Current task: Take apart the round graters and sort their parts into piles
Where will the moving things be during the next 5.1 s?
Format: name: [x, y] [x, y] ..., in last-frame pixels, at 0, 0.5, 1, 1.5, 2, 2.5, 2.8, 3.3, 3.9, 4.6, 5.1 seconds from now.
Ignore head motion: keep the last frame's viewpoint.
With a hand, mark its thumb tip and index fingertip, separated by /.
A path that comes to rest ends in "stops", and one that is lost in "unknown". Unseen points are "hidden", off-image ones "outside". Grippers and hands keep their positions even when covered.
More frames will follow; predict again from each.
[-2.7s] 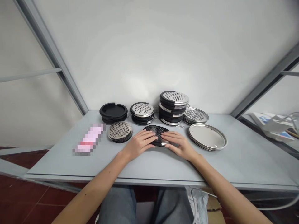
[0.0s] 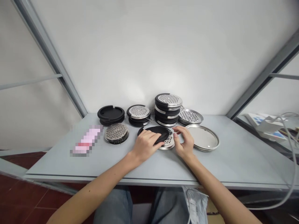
black plastic round holder: [154, 134] [157, 134] [155, 135] [155, 134] [139, 98] [114, 103] [113, 112] [115, 112] [110, 111] stops
left hand: [164, 143]/[162, 136] [160, 146]/[161, 137] [144, 143]/[149, 136] [157, 145]/[156, 138] [101, 111]/[102, 107] [104, 115]/[104, 109] [103, 115]/[105, 110] [103, 116]/[108, 113] [103, 115]/[107, 113] [104, 116]/[107, 114] [105, 116]/[101, 109]
right hand: [175, 134]/[172, 130] [167, 136]/[163, 136] [166, 138]/[165, 138] [162, 144]/[157, 135] [153, 112]/[150, 104] [125, 108]/[120, 105] [128, 110]/[123, 109] [130, 108]/[125, 109] [123, 111]/[121, 112] [123, 112]/[121, 114] [117, 113]/[122, 109]

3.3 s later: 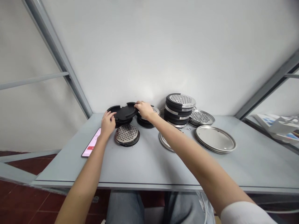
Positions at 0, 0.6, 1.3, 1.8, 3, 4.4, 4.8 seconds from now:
black plastic round holder: [125, 113] [121, 111] stops
left hand: [112, 116]/[117, 113] [112, 116]/[116, 113] [113, 116]/[116, 115] [114, 116]/[110, 109] [114, 116]/[112, 110] [114, 114]/[109, 110] [112, 115]/[107, 111]
right hand: [140, 108]/[135, 109] [134, 111]/[131, 113] [133, 113]/[131, 114] [127, 113]/[131, 109] [123, 112]/[127, 108] [127, 111]/[131, 111] [124, 113]/[132, 108]

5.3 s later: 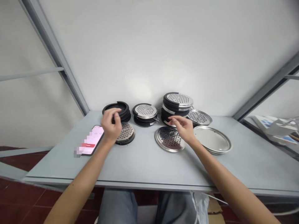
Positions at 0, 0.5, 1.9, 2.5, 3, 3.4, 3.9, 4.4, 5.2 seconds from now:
shiny perforated steel lid: [170, 139] [173, 139] [164, 124] [217, 107] [208, 112] [205, 114] [201, 116] stops
grey perforated grater disc: hidden hidden [170, 140] [170, 140] [170, 140] [170, 140] [170, 140] [168, 141] [164, 141]
pale green round metal tray: hidden hidden [170, 142] [170, 142] [170, 142] [170, 142] [170, 142] [168, 143] [164, 142]
left hand: [119, 114]/[122, 112] [171, 156]/[165, 127] [148, 123]/[151, 123] [141, 118]/[152, 121] [144, 122]/[153, 124] [144, 123]/[150, 123] [153, 131]/[153, 127] [161, 148]/[160, 138] [149, 138]/[154, 134]
right hand: [172, 119]/[168, 119] [170, 128]/[168, 126] [178, 125]/[174, 119] [223, 112]/[220, 109] [220, 117]/[221, 116] unknown

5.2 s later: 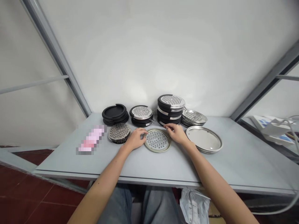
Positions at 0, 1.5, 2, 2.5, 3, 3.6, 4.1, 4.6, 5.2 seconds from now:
grey perforated grater disc: [157, 141] [154, 150] stops
pale green round metal tray: [157, 141] [154, 151] stops
left hand: [144, 137]/[149, 134] [146, 138]/[155, 136] [148, 138]/[155, 137] [149, 138]/[154, 137] [150, 139]/[155, 137] [150, 139]/[154, 137] [150, 139]/[154, 137] [151, 141]/[155, 139] [152, 142]/[155, 139]
right hand: [167, 128]/[163, 127] [157, 138]/[156, 137] stops

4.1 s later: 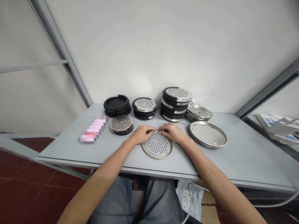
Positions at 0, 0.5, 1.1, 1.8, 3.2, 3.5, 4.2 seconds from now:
grey perforated grater disc: [156, 144] [157, 144] [157, 144] [157, 144] [158, 144] [158, 143] [159, 138]
pale green round metal tray: [156, 145] [157, 145] [157, 145] [157, 145] [158, 145] [158, 144] [160, 140]

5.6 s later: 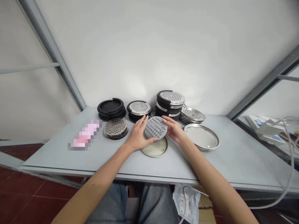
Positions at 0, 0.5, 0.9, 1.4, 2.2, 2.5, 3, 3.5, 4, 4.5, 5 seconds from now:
grey perforated grater disc: [156, 128] [150, 127] [119, 122] [116, 124] stops
pale green round metal tray: [154, 145] [154, 145] [154, 145] [154, 145] [154, 145] [154, 143] [154, 141] [161, 128] [200, 125] [202, 134] [201, 134]
left hand: [156, 139]/[149, 117] [153, 141]/[146, 114] [128, 128]/[113, 113] [125, 129]/[111, 117] [125, 131]/[112, 119] [126, 131]/[111, 118] [132, 134]/[128, 121] [158, 145]/[151, 119] [152, 139]/[147, 122] [149, 138]/[150, 138] [148, 137]/[150, 138]
right hand: [163, 120]/[162, 117] [162, 123]/[158, 119] [163, 121]/[159, 119] [163, 122]/[160, 121] [160, 124]/[158, 124] [158, 130]/[156, 128] [159, 127]/[157, 127] [170, 119]/[168, 117] [213, 121]/[212, 120] [216, 131]/[214, 130] [219, 133]/[214, 132]

